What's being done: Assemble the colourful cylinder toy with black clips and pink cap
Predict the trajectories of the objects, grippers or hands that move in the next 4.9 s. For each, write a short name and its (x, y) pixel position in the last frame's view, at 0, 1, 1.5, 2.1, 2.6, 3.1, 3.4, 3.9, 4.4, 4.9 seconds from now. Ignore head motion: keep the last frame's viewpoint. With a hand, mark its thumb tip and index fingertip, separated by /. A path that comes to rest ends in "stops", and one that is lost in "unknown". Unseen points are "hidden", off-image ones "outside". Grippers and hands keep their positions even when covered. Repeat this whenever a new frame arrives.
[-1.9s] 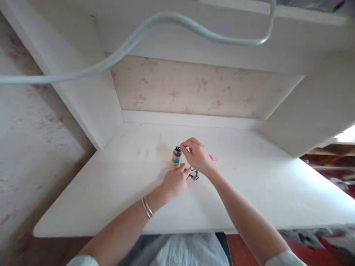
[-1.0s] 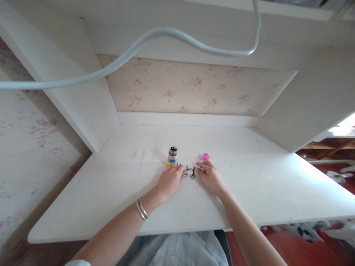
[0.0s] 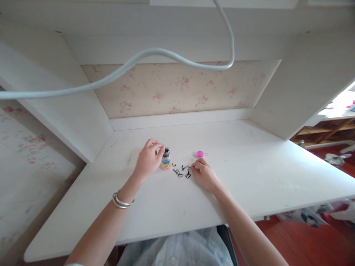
small black loop clip: hidden hidden (184, 168) (184, 168) (185, 165) (187, 163) (188, 157) (166, 145) (163, 148) hidden
small black loop clip: (180, 175) (180, 175) (180, 175) (181, 175) (173, 162) (165, 148) hidden hidden hidden hidden
left hand: (164, 147)/(164, 148) (166, 168)/(169, 166) (172, 174)/(176, 173) (179, 176)/(179, 177) (171, 164)/(173, 162) (163, 148)/(164, 148) (158, 149)/(160, 148) (164, 164)/(167, 164) (165, 165)/(168, 169) (168, 169)/(172, 170)
right hand: (194, 168)/(191, 169) (169, 149)/(167, 150) (190, 160)/(187, 160) (189, 169)/(186, 169) (190, 166)/(188, 169) (191, 165)/(189, 167) (191, 159)/(189, 161) (170, 146)/(168, 148) (167, 148)/(166, 151) (186, 155)/(185, 158)

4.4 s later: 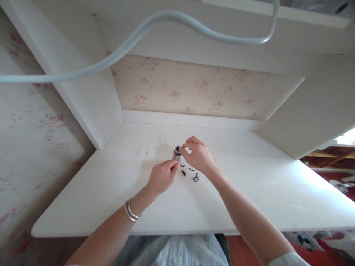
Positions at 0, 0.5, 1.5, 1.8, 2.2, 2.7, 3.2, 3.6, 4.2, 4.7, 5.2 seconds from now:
small black loop clip: (191, 169) (191, 169) (194, 169) hidden hidden hidden hidden hidden hidden (191, 150) (180, 146)
left hand: (179, 164)/(180, 168) (181, 168)/(183, 170) (184, 173)/(185, 174) (183, 171)/(184, 172) (183, 170)/(186, 169) (180, 147)/(180, 146) (181, 145)/(181, 145) (174, 149)/(175, 150) (187, 181)/(186, 179) (185, 178)/(184, 181) (185, 179)/(183, 182)
right hand: (183, 148)/(181, 150) (199, 158)/(197, 161) (198, 169)/(195, 171) (199, 169)/(197, 170) (199, 171)/(196, 172) (199, 169)/(197, 172) (199, 169)/(197, 172) (198, 170)/(194, 171) (200, 169)/(197, 170) (196, 153)/(192, 153) (184, 146)/(180, 148)

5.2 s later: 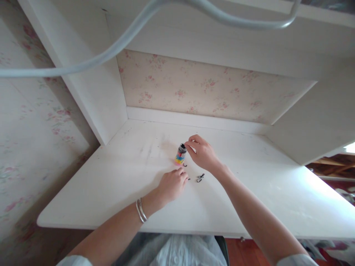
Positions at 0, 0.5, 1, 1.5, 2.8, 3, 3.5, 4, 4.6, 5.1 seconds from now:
small black loop clip: (189, 179) (188, 180) (188, 180) (188, 170) (186, 146) hidden hidden hidden hidden hidden
small black loop clip: (202, 176) (202, 176) (202, 176) (202, 176) (202, 177) (203, 175) (196, 148) (185, 146) hidden hidden
small black loop clip: hidden hidden hidden hidden hidden hidden hidden hidden (198, 181) (194, 165)
left hand: (187, 179)/(185, 181) (187, 179)/(185, 181) (187, 179)/(185, 181) (185, 171)/(186, 172) (177, 146)/(187, 146) (175, 149)/(186, 147) (174, 147)/(184, 144) (178, 167)/(185, 169) (200, 185)/(198, 182) (196, 178)/(195, 179)
right hand: (188, 146)/(184, 147) (193, 153)/(181, 148) (194, 153)/(184, 150) (193, 150)/(185, 148) (206, 177)/(203, 177) (207, 174)/(204, 175) (200, 150)/(196, 151) (190, 146)/(186, 147) (204, 166)/(201, 169) (203, 181)/(197, 178)

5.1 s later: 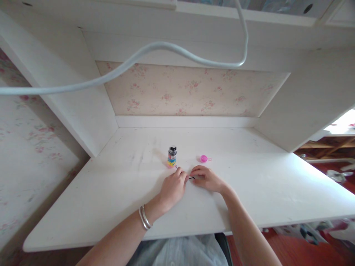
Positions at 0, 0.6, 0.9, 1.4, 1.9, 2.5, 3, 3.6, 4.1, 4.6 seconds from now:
small black loop clip: (192, 177) (192, 176) (193, 176) (193, 175) (193, 175) (192, 173) (191, 172) (179, 146) (175, 149) hidden
small black loop clip: (184, 166) (175, 146) (174, 145) (174, 147) (174, 149) hidden hidden hidden hidden hidden
left hand: (187, 178)/(187, 180) (171, 150)/(172, 148) (171, 148)/(171, 147) (170, 149)/(171, 148) (175, 153)/(175, 148) (174, 150)/(175, 150) (172, 149)/(174, 146) stops
right hand: (195, 180)/(190, 178) (195, 177)/(194, 178) (195, 178)/(193, 178) (195, 177)/(192, 171) (195, 177)/(194, 176) (195, 174)/(194, 175) (195, 173)/(194, 176) (182, 147)/(181, 149) (178, 149)/(177, 150) (175, 150)/(176, 149)

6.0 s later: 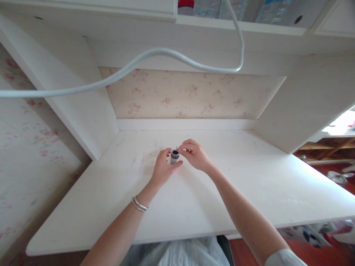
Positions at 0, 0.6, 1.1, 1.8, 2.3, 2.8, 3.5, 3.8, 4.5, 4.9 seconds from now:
colourful cylindrical container: (174, 158) (176, 160) (176, 160) (177, 160) (177, 160) (177, 161) (176, 164) stops
pink cap: hidden hidden hidden (204, 161) (194, 155) (185, 153) (183, 159) (183, 160) stops
left hand: (180, 162)/(172, 149) (179, 161)/(177, 151) (179, 161)/(177, 151) (178, 161)/(177, 151) (179, 161)/(178, 152) (179, 163)/(181, 153) (182, 167)/(182, 158) (183, 168)/(180, 159) (183, 169)/(179, 161) (184, 170)/(181, 162)
right hand: (181, 151)/(178, 152) (177, 155)/(174, 148) (178, 155)/(175, 147) (203, 165)/(204, 154) (191, 159)/(191, 148) (185, 158)/(179, 149) (185, 164)/(180, 160) (188, 162)/(178, 163) (186, 164)/(179, 152) (185, 162)/(180, 152)

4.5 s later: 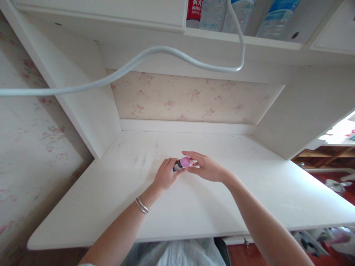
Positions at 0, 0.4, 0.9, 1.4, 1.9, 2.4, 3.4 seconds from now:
colourful cylindrical container: (177, 166) (178, 167) (178, 169) (180, 170) (181, 172) (181, 173) (177, 177)
pink cap: (185, 162) (185, 162) (186, 165) (187, 167) (187, 171) (188, 168) (181, 159)
left hand: (183, 170)/(180, 162) (185, 171)/(181, 163) (186, 173)/(183, 165) (187, 174)/(183, 167) (187, 176)/(184, 168) (183, 174)/(182, 170) (188, 176)/(187, 173)
right hand: (187, 164)/(181, 153) (186, 163)/(181, 153) (186, 164)/(189, 168) (188, 160)/(186, 165) (187, 167)/(187, 169) (182, 163)/(184, 167) (184, 172)/(181, 161)

